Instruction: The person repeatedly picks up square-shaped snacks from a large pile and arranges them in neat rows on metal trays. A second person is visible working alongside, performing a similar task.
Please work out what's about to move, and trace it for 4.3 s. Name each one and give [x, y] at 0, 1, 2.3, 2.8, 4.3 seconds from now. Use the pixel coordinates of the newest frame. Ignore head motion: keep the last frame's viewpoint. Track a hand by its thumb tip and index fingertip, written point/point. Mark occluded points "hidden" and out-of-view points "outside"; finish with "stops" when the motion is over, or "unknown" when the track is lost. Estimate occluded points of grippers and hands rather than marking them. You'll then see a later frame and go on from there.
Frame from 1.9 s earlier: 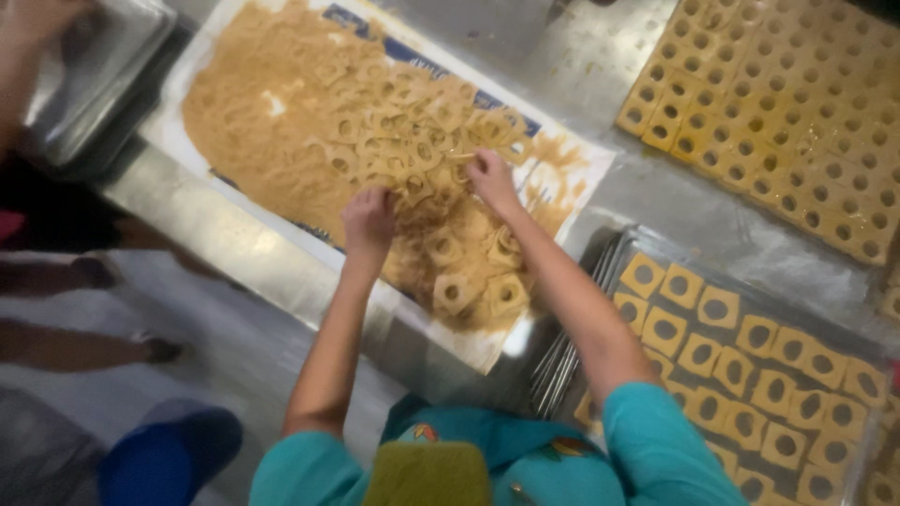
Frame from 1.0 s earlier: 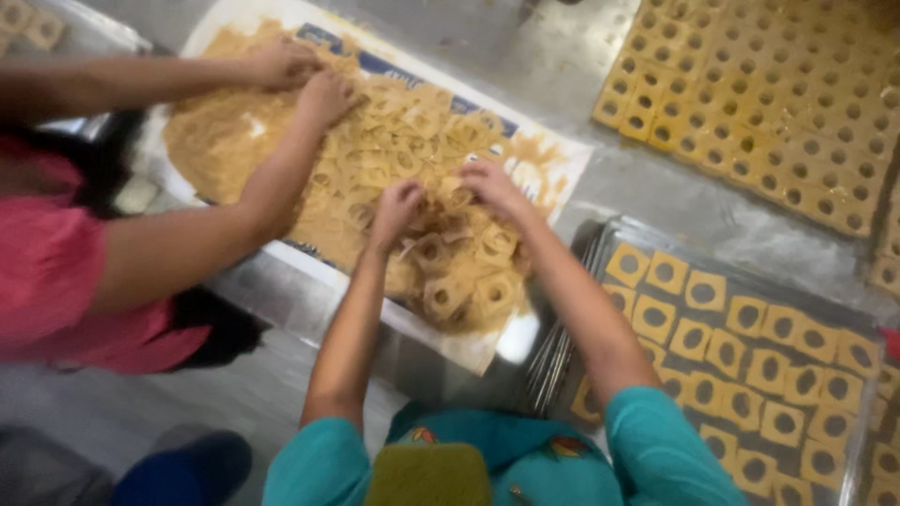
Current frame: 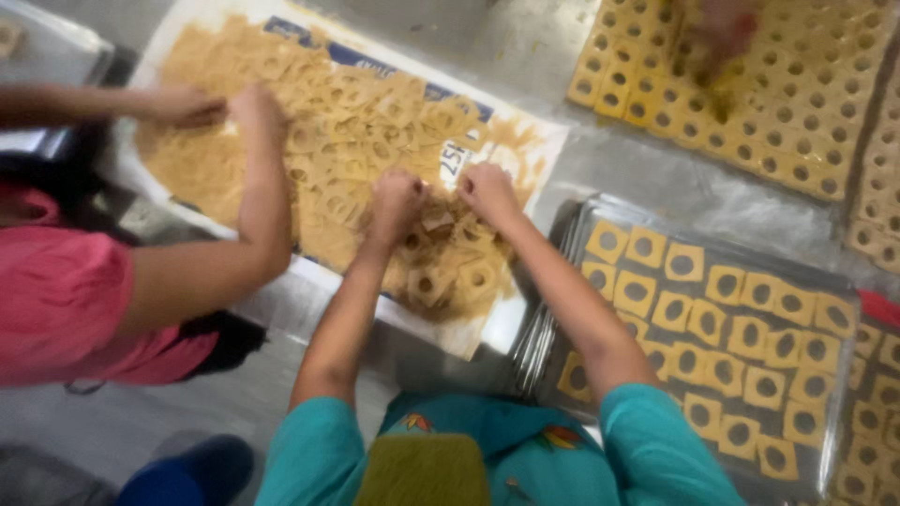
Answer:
metal tray filled with square snacks: [706, 340] [713, 325] outside outside outside
left hand: [426, 185]/[418, 186] [526, 342]/[531, 315] [822, 317]/[819, 317] [889, 337]/outside [397, 245]/[384, 225]
right hand: [463, 189]/[469, 187] [807, 458]/[819, 455] outside outside [517, 228]/[523, 204]

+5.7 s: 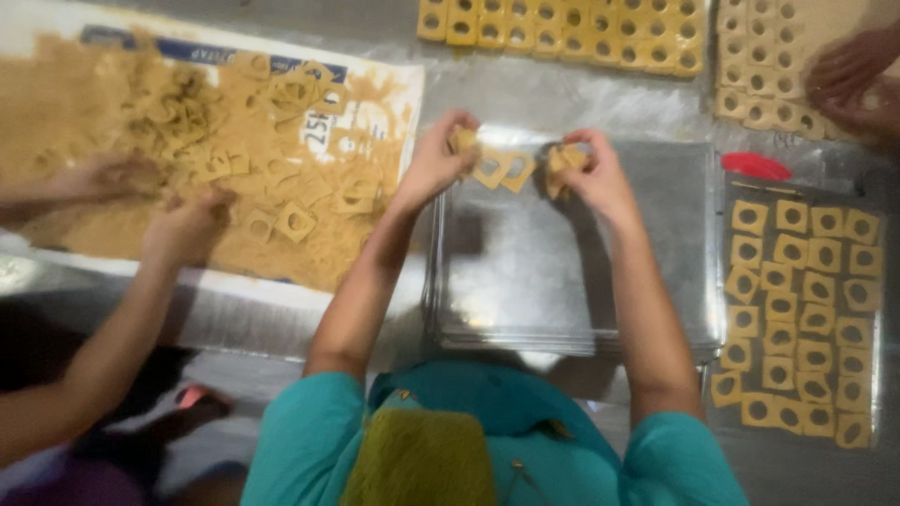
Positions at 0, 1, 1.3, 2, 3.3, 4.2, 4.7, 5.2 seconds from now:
handful of square snacks: [565, 164] [550, 205] [523, 251] [517, 189] [588, 146] [558, 160] [519, 160] [530, 170]
small bunch of square snacks: [463, 142] [470, 179] [471, 262] hidden hidden hidden hidden hidden
left hand: [473, 154]/[471, 131] [468, 201]/[475, 180] [482, 263]/[490, 247] [457, 176]/[458, 159] [551, 146]/[557, 140] [534, 218]/[537, 218] [361, 183]/[361, 177] [354, 179]/[344, 172]
right hand: [558, 175]/[565, 141] [548, 217]/[550, 194] [520, 261]/[516, 239] [514, 187]/[518, 174] [587, 142]/[586, 129] [567, 156]/[571, 142] [528, 168]/[530, 149] [535, 183]/[533, 171]

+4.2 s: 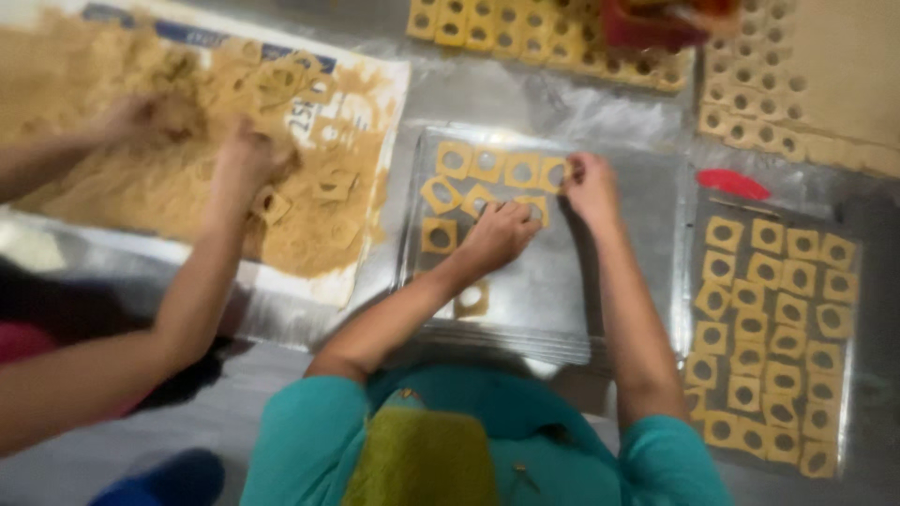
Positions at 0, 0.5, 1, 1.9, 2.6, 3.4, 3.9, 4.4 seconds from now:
handful of square snacks: [558, 174] [521, 172] [531, 183] hidden hidden hidden hidden hidden
stack of square snacks: hidden hidden hidden [574, 216] [595, 217] [630, 248] [569, 226] [576, 246]
left hand: [532, 231]/[535, 230] [361, 184]/[362, 178] [354, 179]/[344, 171] [546, 201]/[548, 197] [535, 219]/[536, 197] [549, 223]/[553, 215] [495, 252]/[497, 236] [519, 252]/[529, 249]
right hand: [568, 171]/[572, 158] [529, 180]/[532, 162] [535, 196]/[534, 184] [576, 219]/[583, 190] [599, 219]/[603, 191] [627, 250]/[631, 220] [572, 230]/[573, 207] [587, 245]/[584, 228]

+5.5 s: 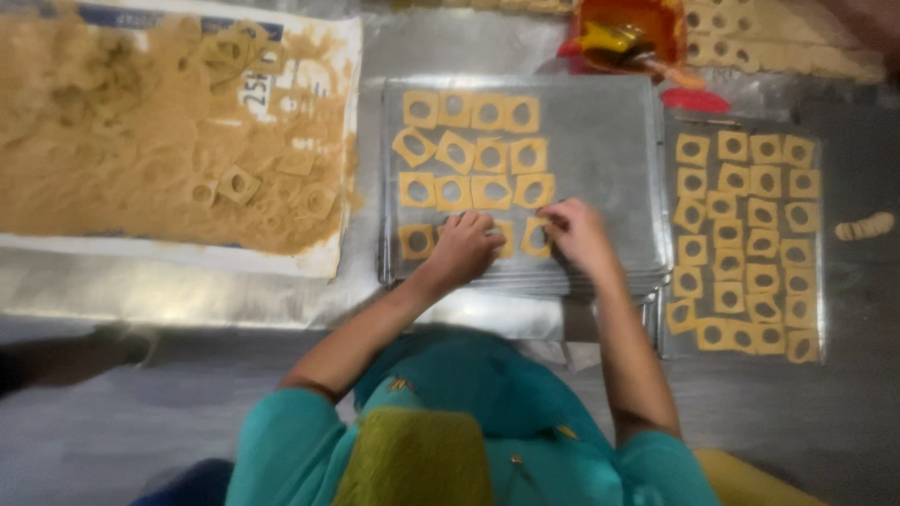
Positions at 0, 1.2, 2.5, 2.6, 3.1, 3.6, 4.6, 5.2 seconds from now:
handful of square snacks: hidden hidden [299, 145] [300, 119] [302, 132] [282, 198] [669, 133] [691, 120]
small bunch of square snacks: hidden hidden [241, 198] [249, 202] [213, 209] [197, 192] [599, 117] [606, 88]
left hand: [492, 249]/[502, 241] [398, 178]/[408, 173] [267, 220]/[251, 206] [273, 218]/[255, 209] [216, 206]/[202, 209] [199, 185]/[200, 202] [603, 119]/[590, 117] [614, 82]/[600, 94]
right hand: [544, 227]/[539, 212] [449, 162]/[443, 138] [290, 146]/[287, 132] [298, 126]/[298, 107] [296, 131]/[299, 116] [284, 203]/[266, 184] [677, 126]/[679, 111] [689, 118]/[690, 107]

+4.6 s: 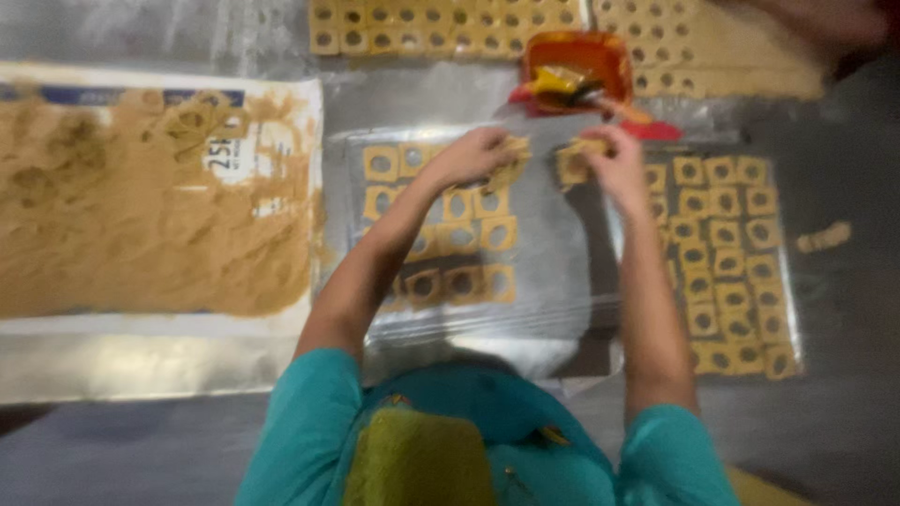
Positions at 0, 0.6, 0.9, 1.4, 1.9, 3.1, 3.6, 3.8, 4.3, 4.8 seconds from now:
handful of square snacks: [581, 159] [602, 143] [614, 144] [572, 180] [598, 183] hidden hidden hidden hidden hidden
small bunch of square snacks: [510, 155] [515, 126] [521, 128] [525, 167] hidden hidden hidden hidden hidden hidden
bunch of square snacks: hidden hidden hidden hidden hidden hidden hidden hidden [228, 223] [257, 222]
left hand: [513, 156]/[503, 155] [520, 121]/[512, 132] [529, 133]/[521, 146] [531, 158]/[518, 166] [600, 147]/[585, 153] [472, 244]/[469, 235] [266, 204]/[266, 207] [266, 206]/[259, 200] [206, 248]/[223, 249] [226, 224]/[222, 217]
right hand: [586, 152]/[585, 138] [600, 142]/[599, 132] [618, 140]/[615, 127] [569, 184]/[568, 163] [609, 170]/[612, 155] [514, 203]/[511, 183] [470, 186]/[471, 172] [372, 190]/[372, 181] [276, 183]/[267, 175] [270, 203]/[277, 206]

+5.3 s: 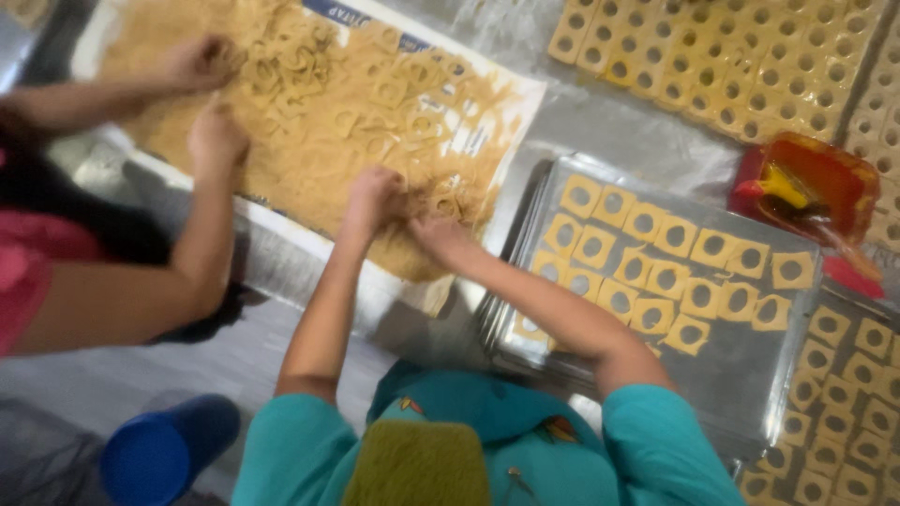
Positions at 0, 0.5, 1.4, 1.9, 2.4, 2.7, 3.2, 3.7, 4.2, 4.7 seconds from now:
bunch of square snacks: [444, 207] [423, 199] [526, 143] [437, 159] [439, 184] [437, 192] [431, 160] [441, 146] [420, 168] [415, 202]
left hand: [393, 184]/[392, 184] [366, 175]/[359, 165] [408, 137]/[393, 111] [431, 169]/[428, 146] [392, 174]/[389, 161] [391, 174]/[387, 162] [375, 167]/[362, 149] [400, 167]/[391, 146] [377, 169]/[356, 150] [397, 199]/[392, 171]
right hand: [424, 232]/[424, 227] [440, 203]/[440, 185] [520, 134]/[537, 117] [446, 156]/[436, 146] [451, 178]/[442, 171] [449, 217]/[449, 194] [432, 168]/[440, 147] [445, 144]/[448, 132] [418, 179]/[418, 155] [413, 221]/[413, 215]

